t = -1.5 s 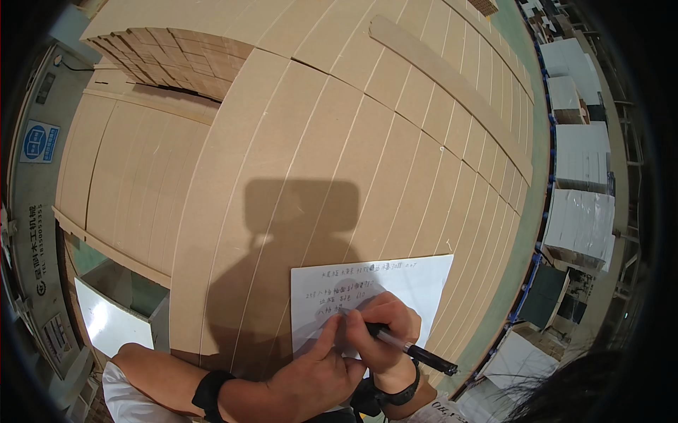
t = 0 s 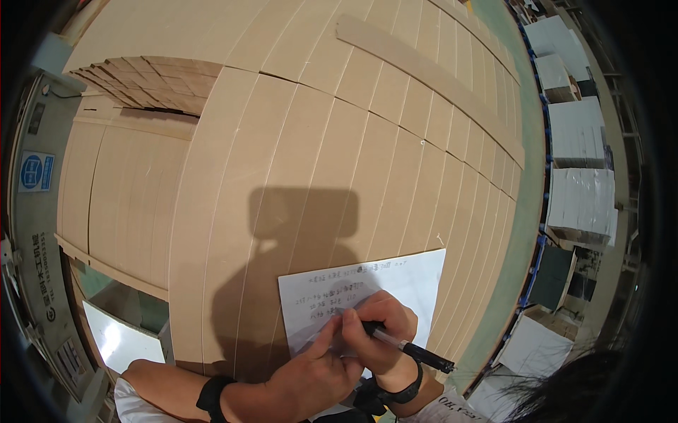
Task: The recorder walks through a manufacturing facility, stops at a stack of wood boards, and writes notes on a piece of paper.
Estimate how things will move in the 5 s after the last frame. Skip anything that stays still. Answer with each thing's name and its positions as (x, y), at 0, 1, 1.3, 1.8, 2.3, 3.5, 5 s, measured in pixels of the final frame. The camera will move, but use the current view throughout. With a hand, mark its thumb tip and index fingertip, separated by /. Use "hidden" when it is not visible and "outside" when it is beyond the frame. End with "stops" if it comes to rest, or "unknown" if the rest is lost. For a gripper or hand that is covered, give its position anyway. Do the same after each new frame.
black and clear pen: (399, 344) (402, 343) (401, 340) (429, 287) (418, 320) (416, 337) (422, 335)
left hand: (338, 366)/(346, 350) (344, 360)/(352, 343) (340, 369)/(344, 352) (346, 372)/(333, 365) (329, 368)/(337, 368) stops
right hand: (344, 314)/(363, 318) (346, 315)/(364, 321) (347, 313)/(364, 319) (394, 289)/(399, 287) (361, 322)/(381, 314) stops

